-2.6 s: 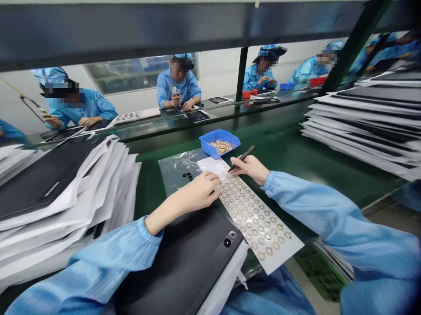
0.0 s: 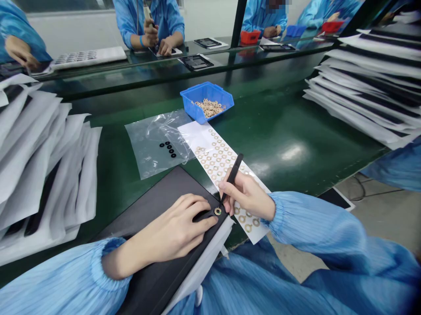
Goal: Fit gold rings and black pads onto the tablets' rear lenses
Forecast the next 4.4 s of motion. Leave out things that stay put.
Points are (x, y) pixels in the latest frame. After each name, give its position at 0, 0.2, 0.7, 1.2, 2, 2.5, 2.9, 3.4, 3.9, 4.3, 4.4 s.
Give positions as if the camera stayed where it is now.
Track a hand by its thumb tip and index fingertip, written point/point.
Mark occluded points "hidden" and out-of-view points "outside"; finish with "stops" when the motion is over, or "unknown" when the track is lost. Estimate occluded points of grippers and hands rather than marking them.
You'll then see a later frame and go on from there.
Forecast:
black tweezers: (232, 175) (233, 175) (242, 180) (242, 186) (209, 70) (182, 141) (170, 129) (165, 130) (166, 133) (167, 130) (168, 127)
left hand: (204, 227)/(217, 220) (203, 227)/(217, 220) (207, 225)/(221, 213) (204, 216)/(211, 212) (201, 212)/(204, 211) (149, 162)/(134, 169) (143, 137)/(140, 142) (160, 135)/(163, 140) (161, 137)/(163, 140) (163, 144)/(159, 146) (161, 146)/(150, 144)
right hand: (216, 183)/(223, 188) (216, 184)/(224, 188) (225, 188)/(225, 195) (224, 198)/(226, 203) (202, 75)/(203, 82) (185, 159)/(187, 149) (167, 134)/(172, 138) (164, 139)/(165, 141) (166, 142)/(167, 145) (167, 139)/(172, 143) (166, 138)/(170, 143)

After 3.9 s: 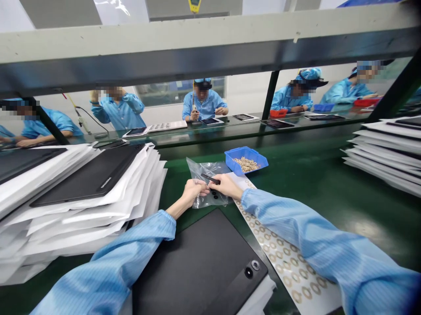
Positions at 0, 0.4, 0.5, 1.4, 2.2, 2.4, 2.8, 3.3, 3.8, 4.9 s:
black tweezers: (211, 179) (213, 177) (214, 175) (256, 240) (259, 237) (290, 232) (289, 251) (285, 250) (241, 187) (231, 214)
black tablet on white sleeve: (196, 269) (196, 269) (196, 269) (196, 269) (196, 269) (196, 269) (196, 269) (196, 269) (196, 269) (207, 272)
left hand: (207, 181)/(208, 184) (207, 187)/(204, 188) (206, 188)/(198, 185) (234, 228)/(234, 229) (239, 234)/(237, 237) (246, 249)/(255, 253) (246, 255)/(257, 263) (245, 254)/(256, 262) (244, 252)/(247, 260) (211, 225)/(195, 237)
right hand: (210, 186)/(210, 188) (212, 184)/(214, 187) (212, 183)/(213, 187) (260, 263)/(263, 267) (254, 254)/(263, 263) (271, 230)/(271, 257) (269, 266)/(268, 259) (264, 261)/(267, 261) (225, 201)/(229, 201) (222, 228)/(231, 232)

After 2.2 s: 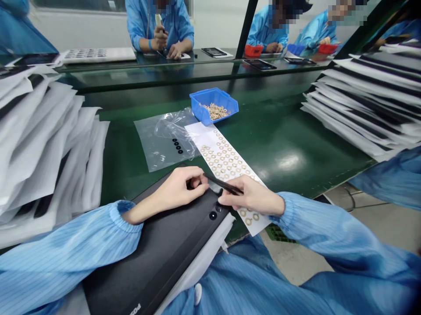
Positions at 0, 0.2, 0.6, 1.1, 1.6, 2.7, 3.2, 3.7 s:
black tweezers: (224, 185) (254, 175) (251, 192) (247, 192) (207, 134) (196, 168) (224, 119) (388, 186)
black tablet on white sleeve: (158, 248) (158, 248) (158, 248) (158, 248) (158, 248) (170, 229) hidden hidden
left hand: (204, 185)/(203, 189) (211, 198)/(219, 199) (211, 203)/(220, 207) (210, 203)/(220, 206) (209, 201)/(211, 207) (171, 183)/(154, 198) unknown
right hand: (219, 200)/(226, 205) (236, 177)/(233, 199) (232, 209)/(231, 203) (228, 205)/(230, 204) (187, 154)/(192, 154) (185, 184)/(196, 185) (204, 129)/(216, 146) (357, 187)/(335, 198)

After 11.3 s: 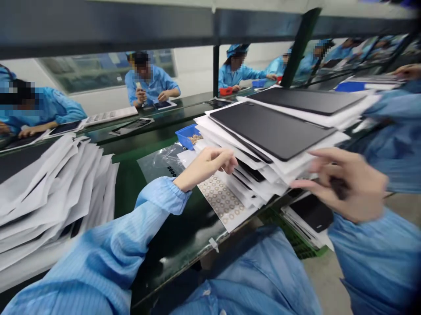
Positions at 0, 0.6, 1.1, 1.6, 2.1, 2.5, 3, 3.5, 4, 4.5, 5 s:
black tweezers: (339, 186) (300, 171) (293, 167) (287, 164) (304, 166) (322, 169) (358, 173) (193, 278) (234, 186) (222, 196) (219, 183)
small batch of sleeved black tablets: (270, 129) (270, 127) (267, 116) (267, 125) (261, 113) (261, 122) (195, 165) (124, 292) (140, 276) stops
left hand: (235, 152)/(236, 169) (246, 149)/(243, 170) (252, 152)/(246, 163) (250, 154)/(249, 162) unknown
right hand: (291, 180)/(306, 152) (300, 163)/(282, 146) (319, 141)/(294, 123) (297, 151)/(273, 137) (282, 134)/(276, 113) (298, 139)/(275, 122) (297, 174)/(277, 150) (176, 299)/(179, 278) (224, 176)/(222, 202) (210, 193)/(215, 207) (203, 187)/(211, 196)

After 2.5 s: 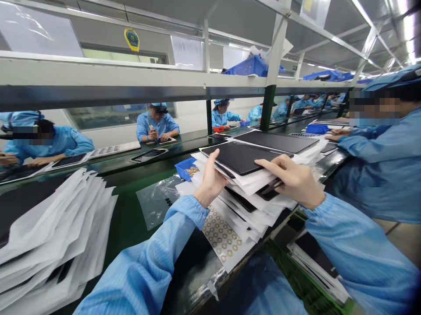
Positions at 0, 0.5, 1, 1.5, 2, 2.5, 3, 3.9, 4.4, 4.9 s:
black tweezers: (292, 198) (311, 202) outside (229, 216) (219, 228) (215, 214) (205, 199) (191, 232) stops
small batch of sleeved black tablets: (245, 160) (194, 197) outside outside stops
left hand: (223, 155)/(229, 156) (162, 189)/(169, 186) (99, 297)/(99, 296) (182, 240)/(178, 243) (188, 223)/(188, 215) (189, 227)/(195, 225) (187, 229)/(194, 224) (156, 290)/(172, 282) unknown
right hand: (275, 174)/(254, 161) (273, 203)/(257, 183) outside (219, 206)/(219, 234) (208, 225)/(213, 241) (201, 219)/(209, 229) (195, 202)/(201, 206) (183, 233)/(189, 242) (184, 234)/(189, 244) (185, 237)/(189, 245)

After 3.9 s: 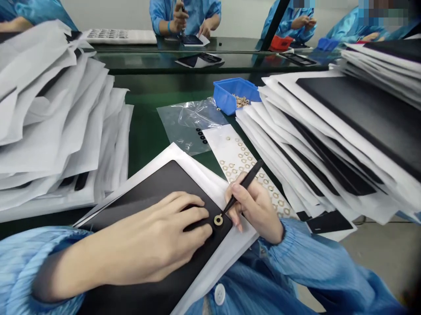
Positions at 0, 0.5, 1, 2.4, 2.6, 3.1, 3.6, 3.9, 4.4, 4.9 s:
black tweezers: (243, 186) (246, 188) (250, 189) (301, 181) (375, 25) (262, 38) (213, 122) (210, 130) (207, 129) (208, 125)
clear plastic film with black pads: (191, 125) (191, 125) (191, 125) (191, 125) (191, 125) (191, 125) (191, 125) (189, 125) (195, 121) (186, 115)
gold adhesive ring: (218, 220) (218, 222) (218, 223) (240, 214) (251, 100) hidden hidden hidden hidden hidden
right hand: (232, 186)/(234, 195) (235, 188)/(236, 199) (235, 191)/(236, 200) (279, 181)/(275, 188) (302, 41)/(302, 51) (251, 55)/(249, 52) (208, 124)/(211, 126) (205, 137)/(209, 139) (203, 146)/(211, 138) (202, 138)/(205, 134)

